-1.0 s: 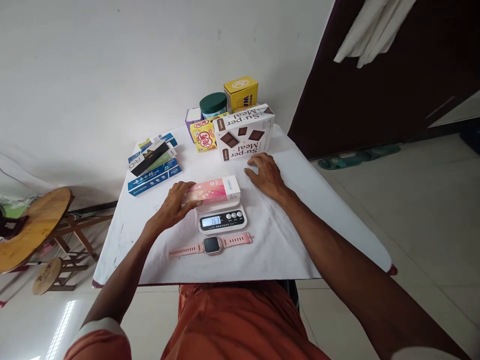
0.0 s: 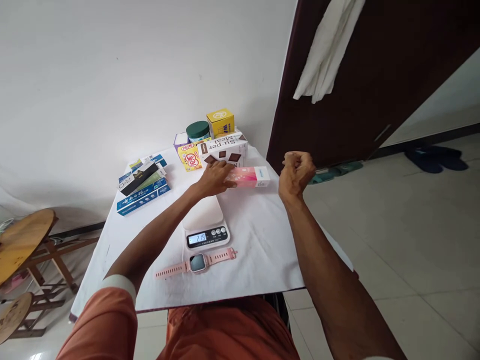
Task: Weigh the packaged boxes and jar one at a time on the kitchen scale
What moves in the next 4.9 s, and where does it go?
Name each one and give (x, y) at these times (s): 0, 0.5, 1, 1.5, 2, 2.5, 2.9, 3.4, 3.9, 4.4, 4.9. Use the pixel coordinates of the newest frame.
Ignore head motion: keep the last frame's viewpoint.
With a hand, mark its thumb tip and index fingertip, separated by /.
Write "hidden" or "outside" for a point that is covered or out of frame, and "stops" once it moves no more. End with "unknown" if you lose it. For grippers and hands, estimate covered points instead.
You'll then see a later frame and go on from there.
pink toothpaste box: (246, 177) (240, 176) (239, 178) (233, 179) stops
black and silver toothpaste box: (139, 179) (139, 179) (139, 179) (141, 177) (148, 181) (199, 207) (197, 208) (218, 186) (236, 167) (232, 171) (232, 171)
left hand: (232, 184)/(233, 171) (227, 181)/(227, 175) (224, 183)/(222, 173) (142, 181)/(135, 180) (147, 193)/(141, 185) (193, 218)/(188, 200) (189, 213)/(185, 194) (205, 195)/(205, 184) (227, 175)/(224, 161) (141, 201)/(132, 195) (134, 217)/(129, 209)
right hand: (287, 155)/(282, 157) (250, 174)/(258, 172) (247, 176)/(256, 174) (253, 171)/(261, 172) (254, 170)/(260, 171) (255, 169)/(261, 171) (257, 168)/(262, 171) (259, 166)/(263, 171) (258, 165)/(263, 170) (255, 171)/(261, 173) (255, 171)/(261, 174)

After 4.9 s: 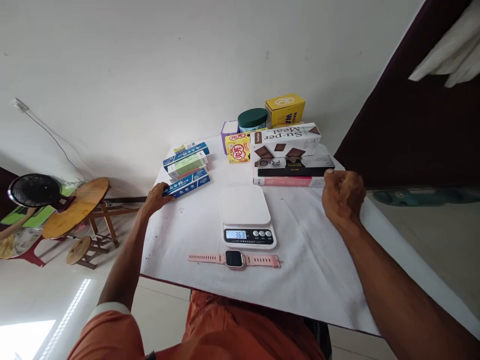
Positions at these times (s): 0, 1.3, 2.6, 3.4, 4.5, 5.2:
long blue toothpaste box: (187, 183) (255, 202) (306, 153) (297, 154) stops
light green toothpaste box: (187, 163) (187, 163) (187, 163) (190, 164) (246, 200) (270, 168)
left hand: (172, 198)/(169, 189) (230, 211)/(229, 184) (277, 163)/(277, 148) (186, 176)/(179, 167) (227, 212)/(224, 188) (244, 184)/(242, 162)
right hand: (325, 172)/(333, 177) (340, 163)/(335, 171) (324, 167)/(330, 167) (339, 166)/(342, 173) (352, 160)/(345, 170) (356, 159)/(345, 169)

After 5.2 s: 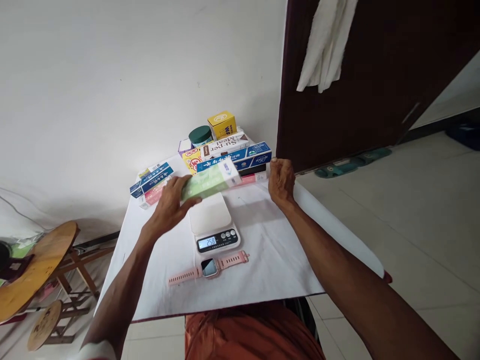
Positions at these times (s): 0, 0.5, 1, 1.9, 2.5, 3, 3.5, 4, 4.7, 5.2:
light green toothpaste box: (210, 180) (225, 137) (222, 141) stops
long blue toothpaste box: (151, 180) (151, 180) (151, 180) (155, 177) (154, 179) (191, 208) (214, 208) (209, 212) (206, 213) (192, 221)
left hand: (198, 197)/(193, 178) (216, 148)/(212, 136) (191, 165)/(181, 149) (151, 181)/(140, 181) (148, 191)/(140, 182) (176, 222)/(172, 206) (199, 225)/(196, 203) (191, 228)/(186, 207) (184, 229)/(181, 212) (172, 234)/(169, 219)

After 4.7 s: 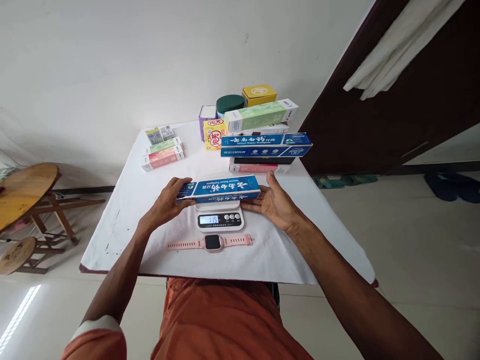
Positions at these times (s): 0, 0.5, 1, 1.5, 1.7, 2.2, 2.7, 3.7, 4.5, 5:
long blue toothpaste box: (219, 189) (204, 193) (278, 180) (273, 176) stops
small white and yellow box: (154, 135) (154, 135) (154, 135) (154, 135) (154, 135) (153, 134) (150, 130) (204, 178) (250, 170) (254, 168)
left hand: (195, 200)/(193, 181) (181, 201)/(180, 185) (248, 185)/(248, 171) (218, 167)/(211, 154) (165, 151)/(157, 141) (159, 138)/(149, 128) (150, 132)/(145, 127) (209, 177)/(201, 171) (241, 163)/(234, 164) (251, 177)/(242, 162)
right hand: (267, 169)/(245, 183) (259, 169)/(238, 186) (432, 190)/(375, 188) (278, 197)/(268, 208) (270, 198)/(265, 210) (272, 196)/(266, 208) (271, 195)/(267, 208) (269, 200)/(268, 209) stops

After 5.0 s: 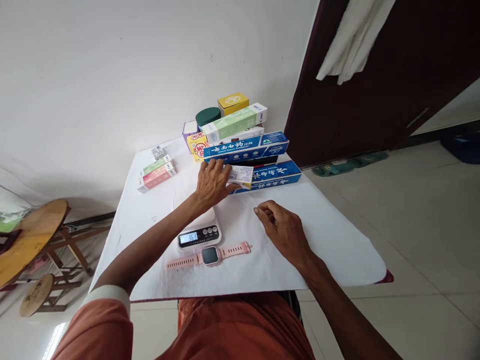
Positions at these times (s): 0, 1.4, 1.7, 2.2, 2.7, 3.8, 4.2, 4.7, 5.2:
small white printed box: (159, 153) (160, 148) (156, 148) (194, 202) (187, 204) (272, 170) (277, 169) stops
left hand: (238, 184)/(228, 171) (163, 151)/(151, 147) (157, 157)/(147, 141) (191, 216)/(189, 186) (169, 198)/(167, 189) (165, 203)/(167, 200) (163, 202)/(163, 198) (163, 183)/(155, 174) (157, 190)/(145, 183)
right hand: (256, 208)/(260, 215) (261, 208)/(262, 213) (258, 207)/(259, 212) (256, 210)/(258, 215) (203, 215)/(189, 200) (271, 180)/(265, 161) (270, 182)/(285, 157) (280, 187)/(289, 187) (262, 194)/(273, 207)

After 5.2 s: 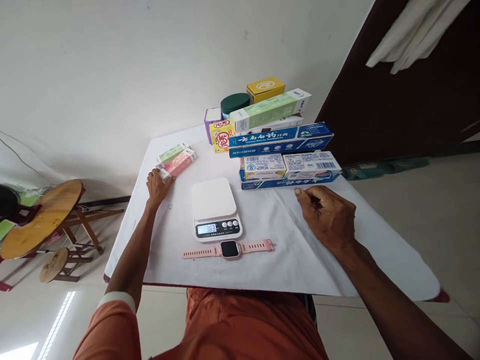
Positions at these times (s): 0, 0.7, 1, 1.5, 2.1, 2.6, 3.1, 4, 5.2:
pink toothpaste box: (176, 165) (181, 181) (208, 199) (214, 196) (293, 154) (285, 154) stops
light green toothpaste box: (172, 153) (172, 153) (172, 153) (172, 153) (172, 153) (172, 153) (177, 154) (214, 193) (305, 199)
left hand: (173, 178)/(161, 169) (174, 194)/(168, 184) (196, 211)/(191, 196) (205, 210)/(200, 190) (276, 166)/(269, 147) (192, 157)/(183, 142) (174, 163)/(166, 156) (204, 208)/(201, 181) (280, 207)/(279, 189)
right hand: (298, 190)/(309, 205) (287, 197)/(298, 210) (288, 196)/(299, 208) (290, 196)/(298, 208) (291, 195)/(292, 206) (290, 200)/(295, 210) (290, 199)/(297, 211) (291, 198)/(295, 210) (394, 181)/(360, 186)

